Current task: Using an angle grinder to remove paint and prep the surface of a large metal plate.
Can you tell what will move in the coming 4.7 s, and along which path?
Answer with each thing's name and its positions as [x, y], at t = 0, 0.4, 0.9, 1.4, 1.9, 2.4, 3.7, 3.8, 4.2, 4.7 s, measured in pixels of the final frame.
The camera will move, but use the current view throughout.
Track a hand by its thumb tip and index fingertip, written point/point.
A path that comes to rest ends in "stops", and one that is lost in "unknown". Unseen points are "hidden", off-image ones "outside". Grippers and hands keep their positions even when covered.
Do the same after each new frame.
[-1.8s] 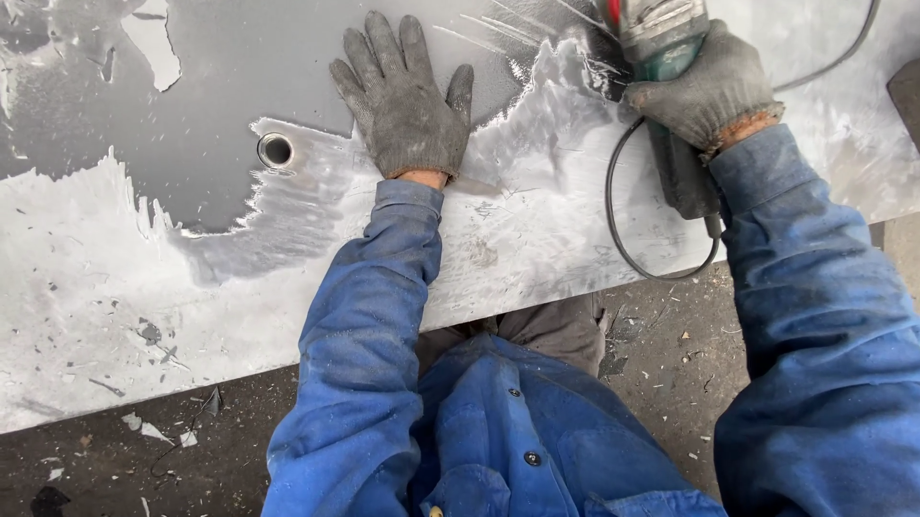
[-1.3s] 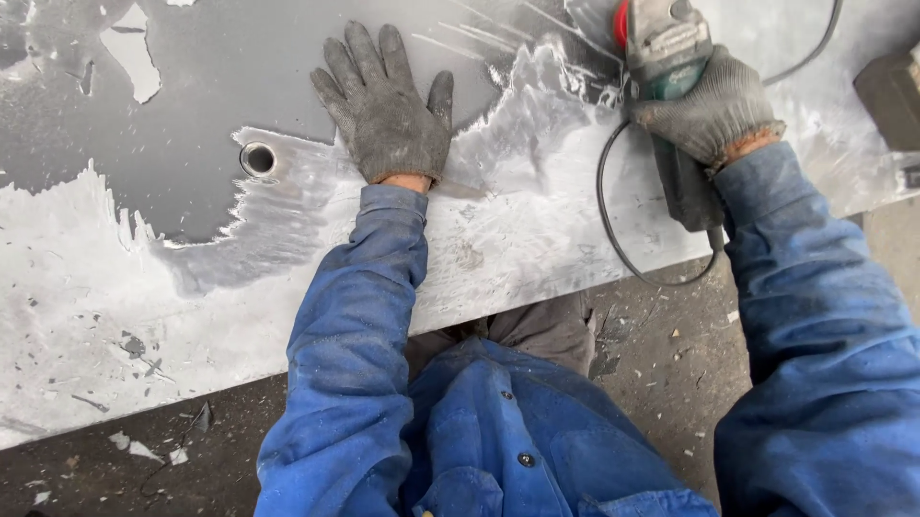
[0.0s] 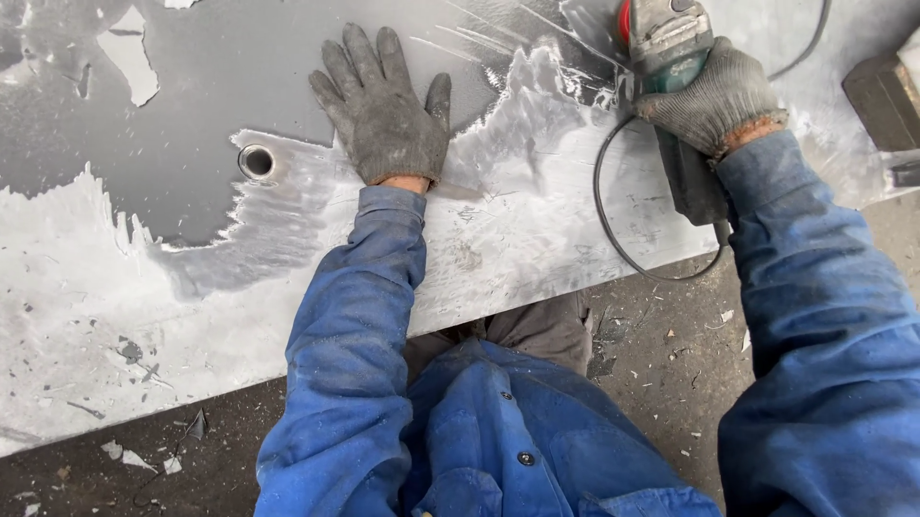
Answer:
green corded angle grinder with red disc: [676, 80] [678, 71] [683, 81] [688, 120] [854, 260] [699, 204] [623, 196] [635, 186] [596, 189] [696, 147]
right hand: [641, 110]/[691, 68] [647, 100]/[702, 58] [647, 107]/[709, 68] [662, 152]/[711, 113] [798, 278]/[869, 228] [667, 225]/[710, 193] [599, 225]/[640, 182] [609, 215]/[648, 176] [578, 219]/[617, 177] [667, 167]/[722, 137]

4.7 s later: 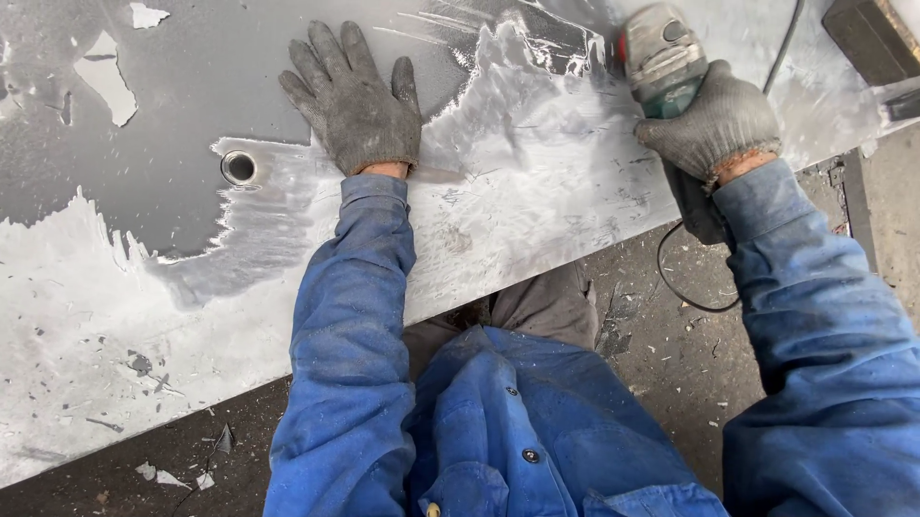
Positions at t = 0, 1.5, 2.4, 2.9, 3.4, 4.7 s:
green corded angle grinder with red disc: [674, 103] [655, 95] [654, 78] [650, 70] [651, 72] [664, 94]
right hand: [646, 127]/[700, 90] [628, 126]/[681, 77] [626, 110]/[686, 66] [617, 98]/[679, 51] [617, 97]/[682, 54] [637, 126]/[700, 81]

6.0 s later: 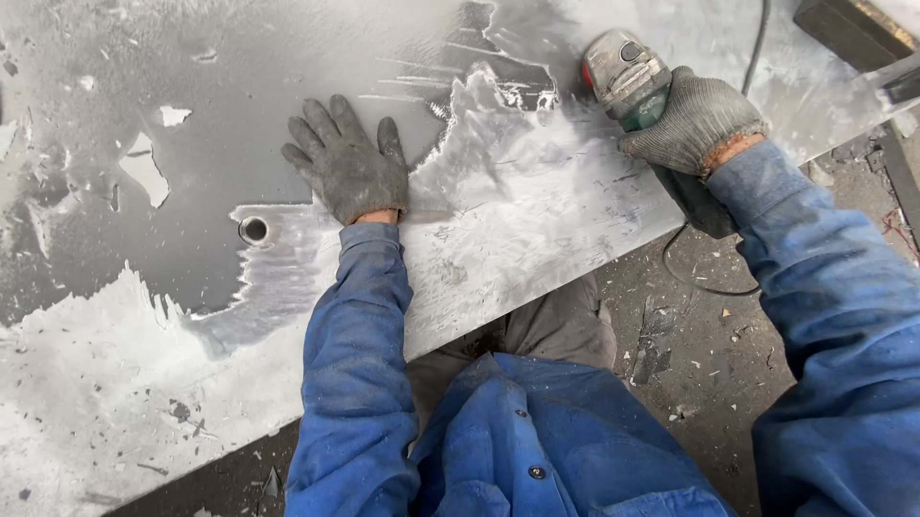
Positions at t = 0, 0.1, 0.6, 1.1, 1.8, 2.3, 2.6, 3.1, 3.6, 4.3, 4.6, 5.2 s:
green corded angle grinder with red disc: [648, 115] [644, 107] [645, 130] [618, 123] [614, 128] [604, 118] [605, 112] [604, 107] [597, 97] [598, 100] [608, 114] [610, 100]
right hand: [626, 144]/[680, 94] [627, 141]/[678, 93] [630, 165]/[658, 126] [596, 159]/[643, 110] [591, 161]/[635, 116] [583, 153]/[620, 110] [583, 149]/[622, 105] [580, 144]/[616, 99] [573, 132]/[615, 89] [575, 135]/[611, 90] [586, 150]/[617, 110] [587, 136]/[628, 87]

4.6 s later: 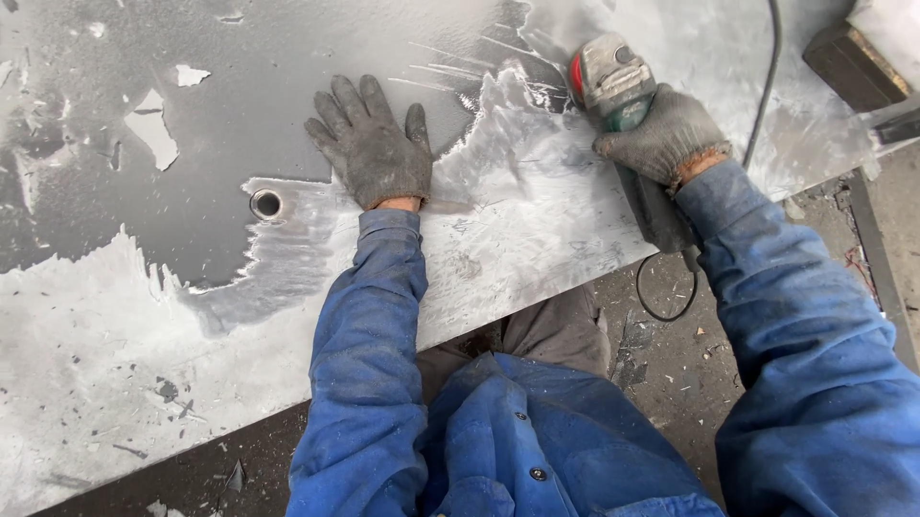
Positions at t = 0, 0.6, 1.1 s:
green corded angle grinder with red disc: [630, 118] [633, 104] [620, 90]
right hand: [606, 151]/[638, 114] [607, 138]/[650, 93] [592, 122]/[638, 85]

